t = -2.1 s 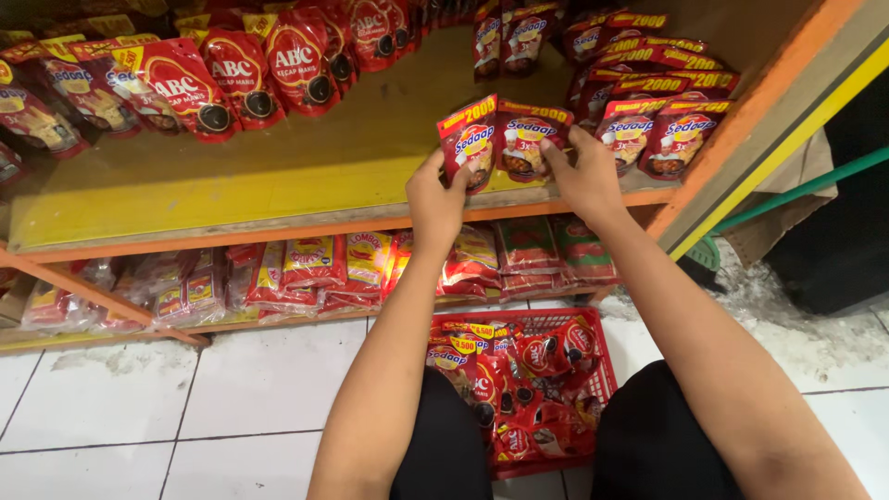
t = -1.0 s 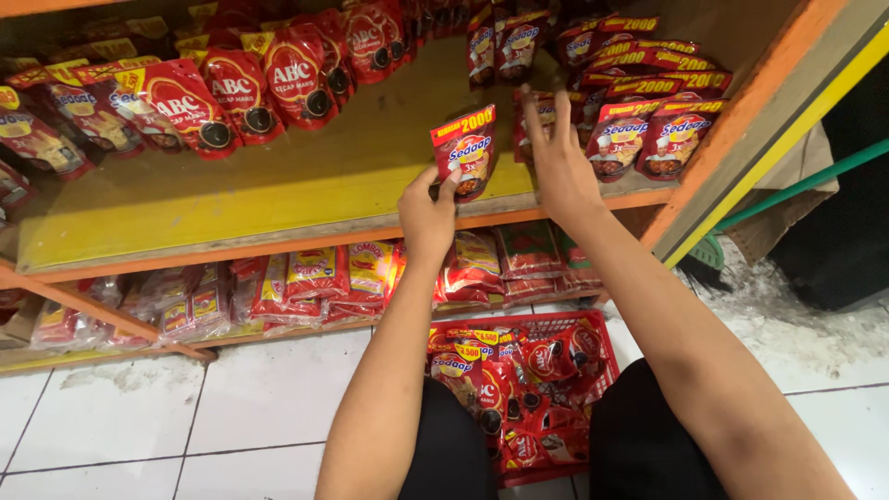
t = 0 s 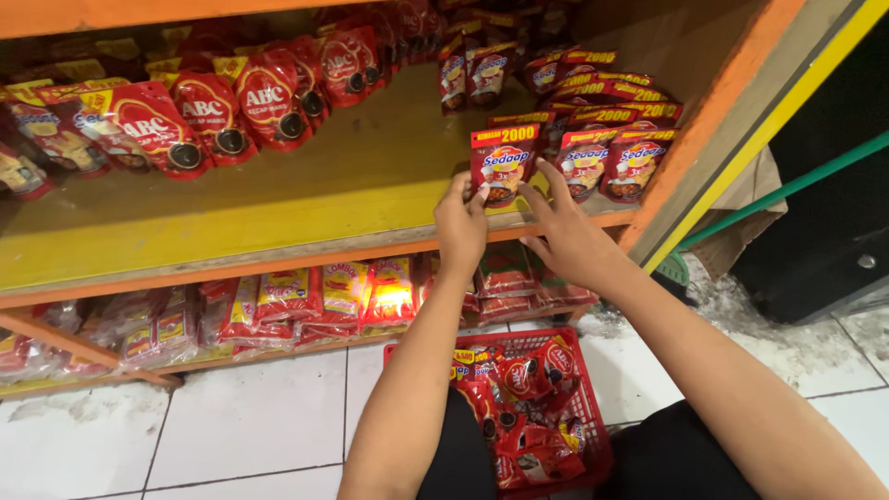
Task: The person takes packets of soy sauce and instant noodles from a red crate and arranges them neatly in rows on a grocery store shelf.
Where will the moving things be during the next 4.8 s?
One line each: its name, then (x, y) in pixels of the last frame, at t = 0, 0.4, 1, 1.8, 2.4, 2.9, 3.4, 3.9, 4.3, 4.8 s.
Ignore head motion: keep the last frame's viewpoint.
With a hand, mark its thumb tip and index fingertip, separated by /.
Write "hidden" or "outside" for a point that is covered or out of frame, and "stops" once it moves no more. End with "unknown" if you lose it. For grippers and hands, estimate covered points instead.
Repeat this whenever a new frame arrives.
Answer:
red Sedaap soy sauce pouch: (503, 165) (518, 156) (510, 167) stops
red Sedaap soy sauce pouch: hidden hidden hidden hidden hidden hidden (545, 387) (563, 365) (540, 352) (496, 350)
small red ABC soy sauce pouch: hidden hidden hidden (522, 362) (522, 362) (519, 362) (521, 353) (501, 365) hidden hidden
left hand: (484, 188)/(479, 176) (496, 193)/(486, 168) (544, 253)/(524, 228) (497, 369)/(501, 370) (515, 366)/(521, 371) (514, 366)/(516, 363) (517, 356)/(511, 371) (494, 353)/(481, 353) (537, 362)/(536, 356) (504, 355)/(484, 341)
right hand: (523, 244)/(519, 184) (522, 241)/(516, 187) (585, 216)/(587, 207) (553, 409)/(552, 398) (553, 418)/(542, 399) (555, 382)/(548, 371) (547, 357)/(544, 352) (574, 340)/(567, 338) (554, 320)/(550, 309) (538, 394)/(545, 388)

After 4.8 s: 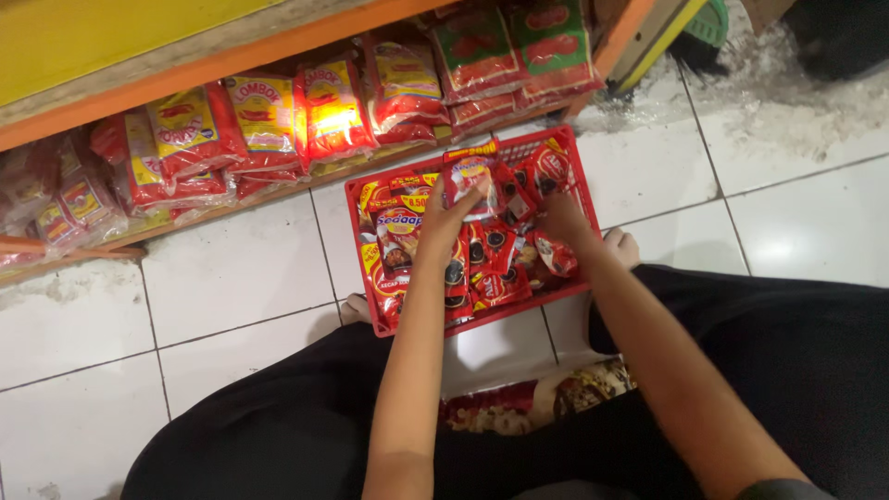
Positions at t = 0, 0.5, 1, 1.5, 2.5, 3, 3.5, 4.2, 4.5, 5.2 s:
red Sedaap soy sauce pouch: (472, 181) (450, 188) (414, 181) (388, 150) outside outside outside outside outside outside
red Sedaap soy sauce pouch: hidden hidden (496, 193) (418, 194) (206, 180) outside outside outside outside outside
left hand: (482, 187)/(459, 170) (467, 204)/(454, 183) (392, 187)/(409, 180) (396, 176)/(397, 154) outside outside outside outside outside outside
right hand: (529, 218)/(536, 210) (523, 223)/(530, 220) (537, 159)/(528, 159) (495, 145)/(478, 145) (389, 2)/(418, 17) outside outside outside outside outside

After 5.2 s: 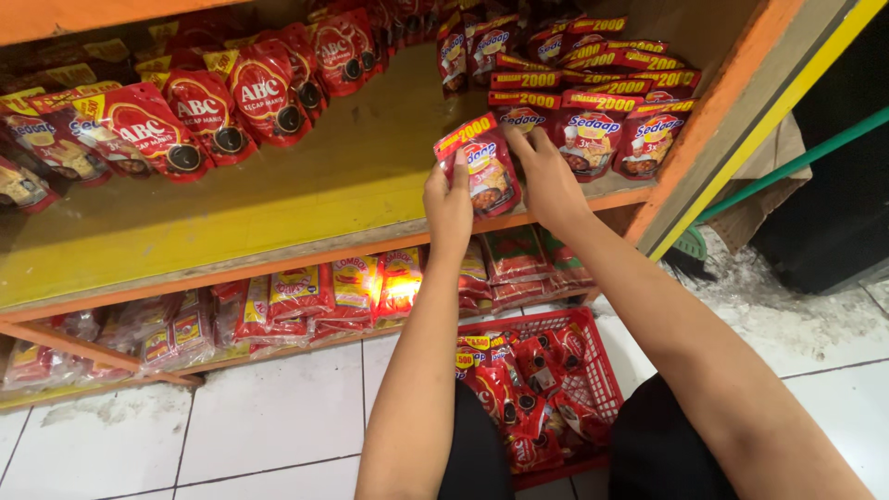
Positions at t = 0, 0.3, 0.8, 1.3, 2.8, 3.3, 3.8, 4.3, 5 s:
red Sedaap soy sauce pouch: (481, 167) (465, 173) (450, 174) (449, 173) (478, 173) (490, 150) (502, 135) (525, 127) (531, 161)
red Sedaap soy sauce pouch: (524, 119) (519, 114) stops
left hand: (458, 154)/(469, 156) (445, 159)/(451, 157) (433, 164)/(441, 163) (430, 159)/(443, 156) (475, 189)/(457, 188) (484, 177)/(473, 173) (495, 179)/(468, 131) (502, 167)/(474, 120) (505, 203)/(496, 141)
right hand: (536, 181)/(506, 126) (530, 180)/(502, 130) (515, 157)/(494, 124) (529, 163)/(526, 139) (566, 183)/(550, 155) (525, 202)/(514, 174) (527, 183)/(524, 154) (528, 187)/(518, 146) (550, 204)/(526, 155)

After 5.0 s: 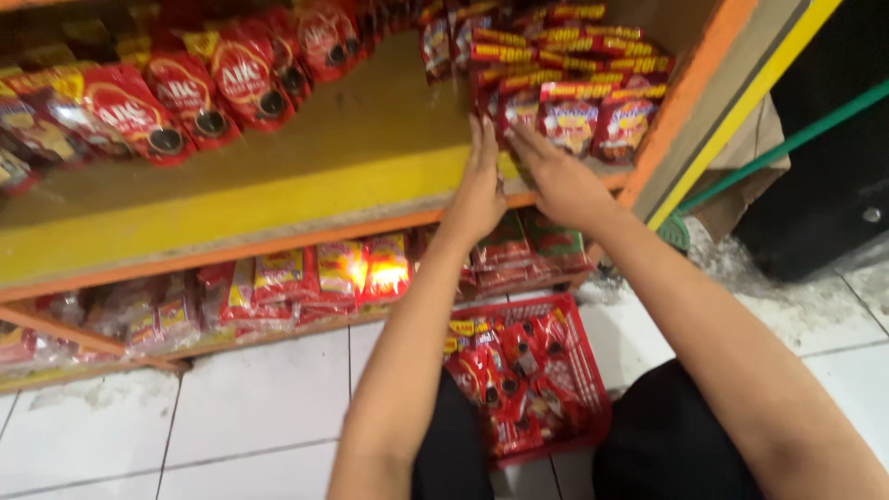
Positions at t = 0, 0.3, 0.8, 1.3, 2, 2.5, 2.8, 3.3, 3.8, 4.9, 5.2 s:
red Sedaap soy sauce pouch: hidden hidden hidden hidden (529, 356) (530, 357) (527, 359) (491, 357) (479, 342) (468, 199) (451, 193)
red Sedaap soy sauce pouch: hidden hidden hidden hidden hidden hidden (545, 396) (541, 351) (514, 326) (507, 248) (503, 206)
left hand: (493, 182)/(484, 119) (492, 200)/(490, 184) (513, 365)/(511, 362) (506, 349)/(510, 344) (523, 354)/(526, 349) (520, 359)/(523, 354) (517, 361)/(520, 356) (494, 354)/(497, 346) (498, 347)/(485, 320) (450, 180)/(453, 204) (455, 174)/(476, 199)
right hand: (537, 182)/(513, 133) (556, 202)/(535, 181) (538, 378)/(546, 364) (562, 361)/(559, 345) (534, 407)/(550, 395) (538, 398)/(550, 383) (540, 393)/(546, 376) (553, 349)/(555, 337) (538, 318)/(531, 319) (516, 236)/(519, 231) (530, 182)/(527, 194)

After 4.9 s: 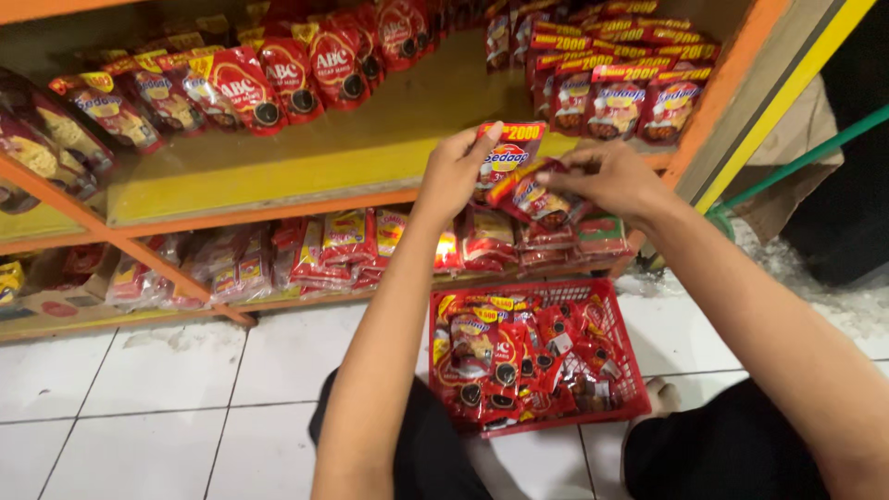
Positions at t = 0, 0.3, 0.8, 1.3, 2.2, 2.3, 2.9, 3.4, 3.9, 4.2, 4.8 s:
red Sedaap soy sauce pouch: (508, 150) (495, 143) (484, 144) (457, 140) (427, 145) (425, 145) (439, 143) (438, 146) (387, 210) (345, 263) (209, 434)
red Sedaap soy sauce pouch: (538, 194) (537, 155) (523, 159) (496, 142) (466, 148) (463, 147) (478, 149) (476, 156) (483, 181) (373, 253) (237, 477)
left hand: (495, 131)/(495, 156) (499, 125)/(514, 151) (501, 127)/(505, 150) (463, 121)/(477, 139) (435, 123)/(443, 153) (433, 125)/(445, 152) (448, 126)/(451, 156) (450, 126)/(456, 151) (463, 153)/(463, 162) (334, 245)/(339, 242) (153, 499)/(182, 473)
right hand: (546, 182)/(549, 182) (560, 134)/(557, 147) (540, 141)/(540, 156) (533, 159)/(531, 172) (512, 184)/(525, 161) (506, 191)/(508, 163) (513, 199)/(491, 179) (503, 189)/(511, 153) (510, 160)/(507, 157) (386, 219)/(381, 225) (259, 422)/(248, 417)

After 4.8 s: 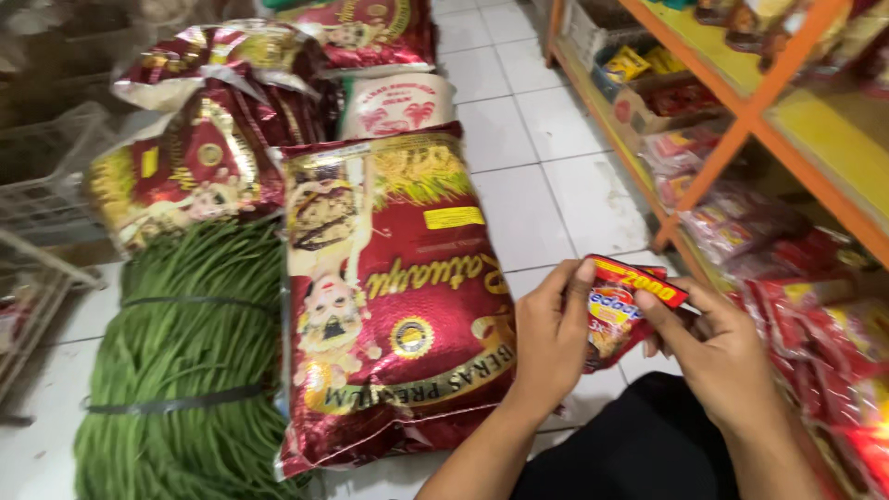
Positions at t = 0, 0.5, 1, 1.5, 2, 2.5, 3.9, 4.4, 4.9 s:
red Sedaap soy sauce pouch: (642, 276) outside outside outside outside outside outside outside outside
red Sedaap soy sauce pouch: (618, 312) outside outside outside outside outside outside stops
left hand: (593, 266)/(601, 272) outside outside outside outside outside outside outside outside
right hand: (644, 305)/(638, 294) outside outside outside outside outside outside outside outside

